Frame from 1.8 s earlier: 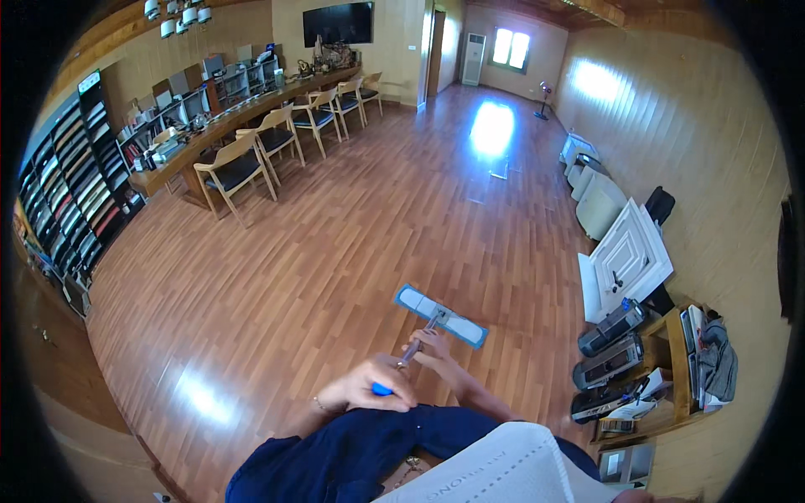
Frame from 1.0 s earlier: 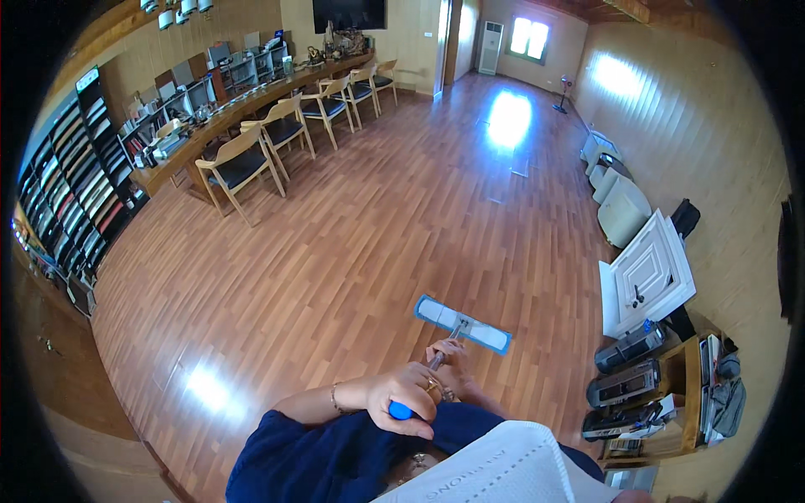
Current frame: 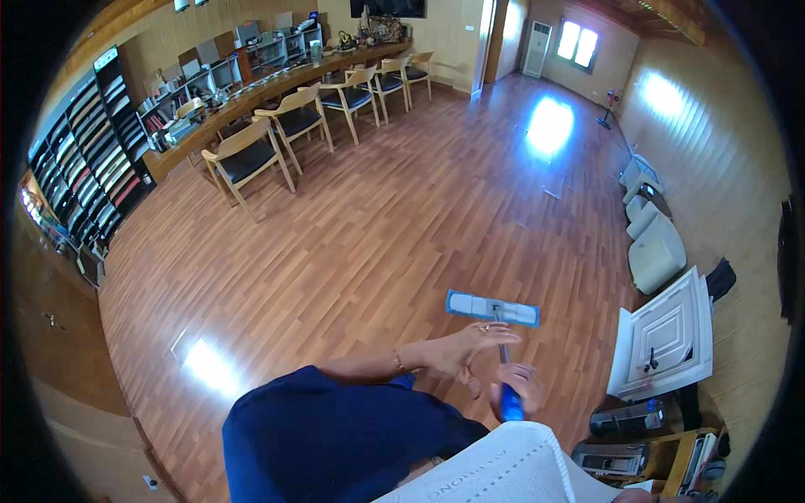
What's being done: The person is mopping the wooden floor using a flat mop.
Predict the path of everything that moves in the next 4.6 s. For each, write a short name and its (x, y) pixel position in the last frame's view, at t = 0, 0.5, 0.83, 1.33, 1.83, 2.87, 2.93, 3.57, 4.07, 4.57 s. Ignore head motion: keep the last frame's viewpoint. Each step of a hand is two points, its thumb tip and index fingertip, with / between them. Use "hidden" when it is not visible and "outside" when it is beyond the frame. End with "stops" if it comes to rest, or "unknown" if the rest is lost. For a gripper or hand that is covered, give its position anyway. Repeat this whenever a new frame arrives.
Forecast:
blue flat mop with metal handle: (503, 352) (510, 308) (514, 298) (517, 296) (531, 263) (558, 215) (551, 207) (553, 189) (556, 183) (565, 164)
left hand: (478, 400)/(520, 343) (518, 374)/(514, 366) (513, 348)/(513, 345) (517, 358)/(518, 353) (534, 321)/(528, 317) (556, 267)/(550, 262) (552, 255)/(546, 253) (562, 240)/(556, 237) (564, 230)/(559, 226) (574, 205)/(567, 202)
right hand: (487, 386)/(501, 377) (528, 397)/(555, 380) (520, 356)/(523, 366) (536, 360)/(542, 369) (553, 305)/(558, 315) (583, 219)/(591, 230) (576, 211)/(583, 220) (575, 176)/(578, 183) (581, 170)/(582, 179) (589, 156)/(593, 162)

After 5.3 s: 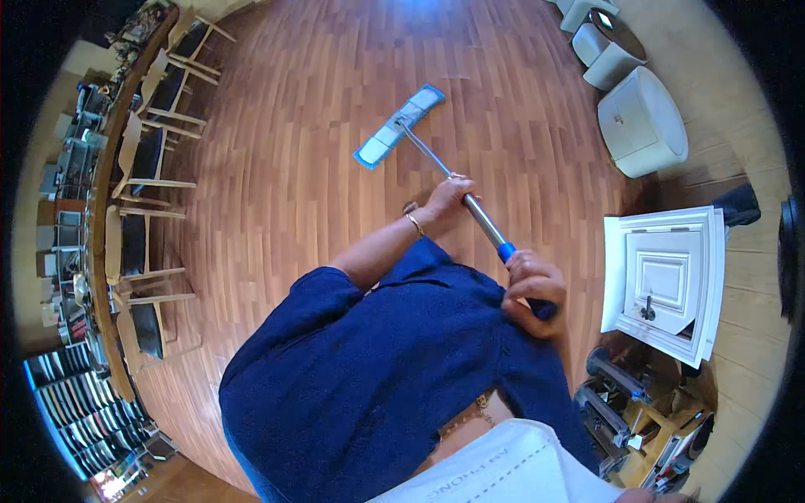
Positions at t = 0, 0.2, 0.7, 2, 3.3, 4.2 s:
blue flat mop with metal handle: (445, 171) (487, 182) (492, 132) (427, 69) (457, 4) outside
left hand: (477, 193)/(464, 197) (517, 222)/(510, 220) (524, 191)/(513, 183) (467, 112)/(459, 111) (490, 44)/(482, 45) (509, 35)/(504, 31)
right hand: (502, 308)/(514, 302) (571, 344)/(576, 333) (597, 259)/(593, 249) (472, 116)/(475, 115) (506, 8)/(517, 10) outside

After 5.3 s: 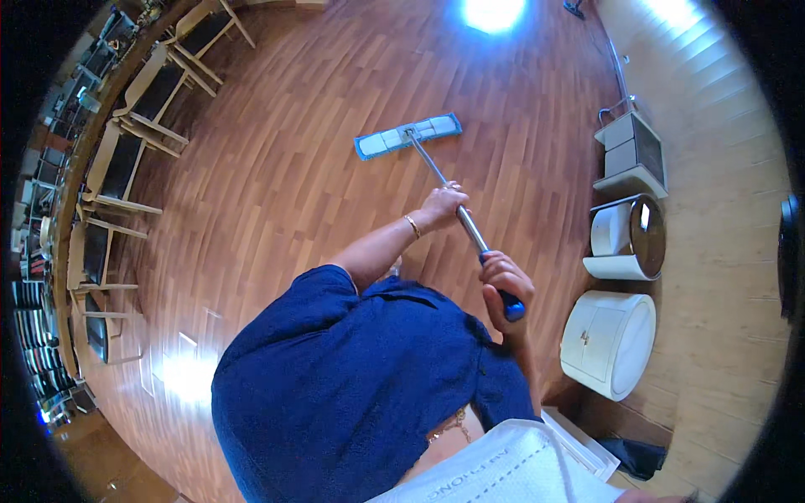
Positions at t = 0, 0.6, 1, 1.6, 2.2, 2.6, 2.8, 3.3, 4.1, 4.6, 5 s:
blue flat mop with metal handle: (443, 181) (414, 163) (377, 182) (468, 120) (531, 123) (498, 107) (467, 111) (483, 63) (545, 66) (571, 67) (547, 57)
left hand: (470, 212)/(460, 208) (446, 210)/(451, 199) (336, 266)/(344, 166) (398, 172)/(378, 146) (518, 167)/(508, 155) (488, 152)/(455, 133) (492, 182)/(449, 145) (483, 77)/(457, 67) (516, 37)/(507, 28) (558, 57)/(548, 49) (537, 49)/(527, 42)
right hand: (483, 284)/(489, 289) (399, 270)/(403, 248) (363, 209)/(370, 196) (415, 169)/(422, 169) (494, 155)/(504, 155) (440, 157)/(446, 154) (409, 174)/(415, 169) (434, 107)/(437, 106) (504, 95)/(511, 103) (536, 93)/(541, 96) (509, 89)/(516, 91)

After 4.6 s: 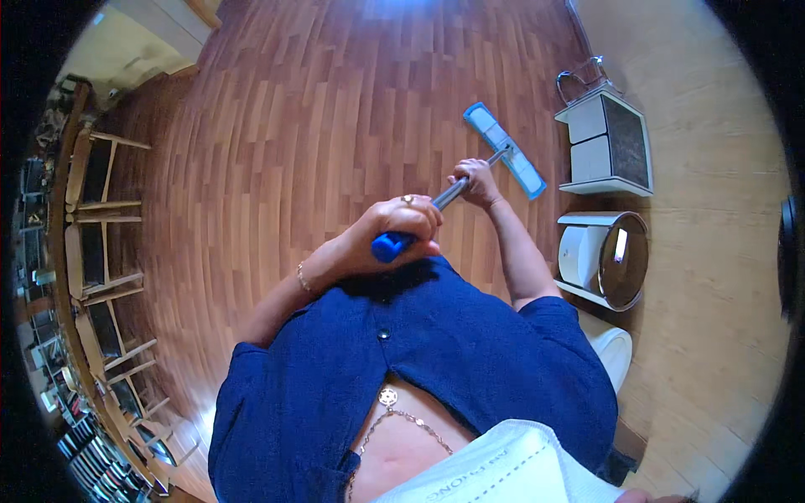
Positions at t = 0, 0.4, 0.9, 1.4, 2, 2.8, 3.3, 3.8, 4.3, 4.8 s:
blue flat mop with metal handle: (493, 160) (445, 164) (285, 274) (315, 179) (407, 135) (484, 69) (457, 35) (373, 20) (350, 23) (351, 27)
left hand: (437, 259)/(417, 245) (382, 296)/(363, 285) outside (304, 387)/(284, 364) (350, 342)/(321, 310) (466, 145)/(424, 127) (440, 49)/(418, 44) outside outside outside/(361, 3)
right hand: (448, 181)/(457, 182) (404, 198)/(416, 194) (295, 321)/(294, 313) (306, 225)/(317, 214) (365, 187)/(380, 181) (433, 114)/(449, 118) (432, 83)/(444, 83) (383, 52)/(388, 55) (377, 32)/(381, 29) (364, 24)/(367, 23)

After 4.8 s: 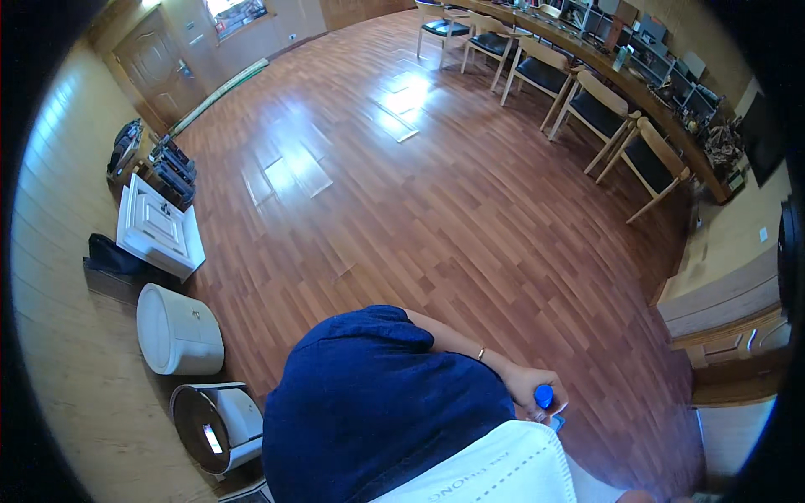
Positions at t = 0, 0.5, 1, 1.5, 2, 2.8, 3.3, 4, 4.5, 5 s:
blue flat mop with metal handle: (545, 399) (538, 403) (544, 384) (538, 383) (539, 403) (542, 397) (519, 476) outside outside outside
left hand: (540, 425)/(543, 417) (529, 427)/(534, 417) (533, 407)/(537, 396) (554, 386)/(549, 372) (553, 401)/(551, 387) (542, 377)/(550, 368) (541, 424)/(543, 428) outside outside outside
right hand: (548, 422)/(547, 425) (535, 415)/(533, 420) (526, 401)/(522, 406) (522, 394)/(519, 400) (526, 408)/(525, 415) (526, 394)/(524, 402) (518, 430)/(509, 439) (536, 474)/(529, 483) (558, 460)/(549, 465) outside

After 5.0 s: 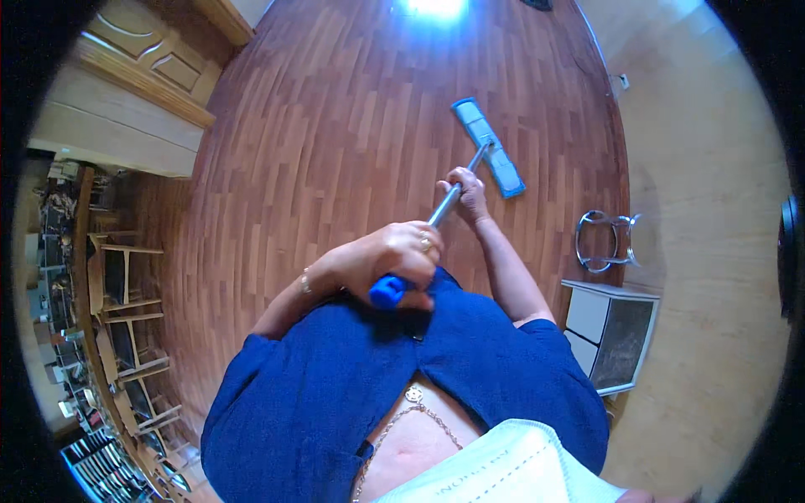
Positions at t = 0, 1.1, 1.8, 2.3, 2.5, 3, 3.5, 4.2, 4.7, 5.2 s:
blue flat mop with metal handle: (474, 165) (371, 146) (450, 113) (531, 118) (530, 104) (460, 69) (414, 45) (434, 13) (469, 11) outside
left hand: (426, 312)/(402, 285) (363, 328)/(344, 308) (406, 248)/(401, 206) (492, 160)/(495, 151) (508, 154)/(507, 147) (512, 129)/(504, 117) (461, 93)/(454, 80) (377, 2)/(369, 1) (450, 15)/(432, 9) outside
right hand: (437, 185)/(450, 184) (357, 214)/(361, 205) (405, 166)/(420, 164) (486, 149)/(495, 148) (491, 138)/(496, 129) (423, 125)/(419, 119) (375, 108)/(386, 105) (398, 70)/(410, 69) (444, 50)/(452, 51) (449, 42)/(459, 45)

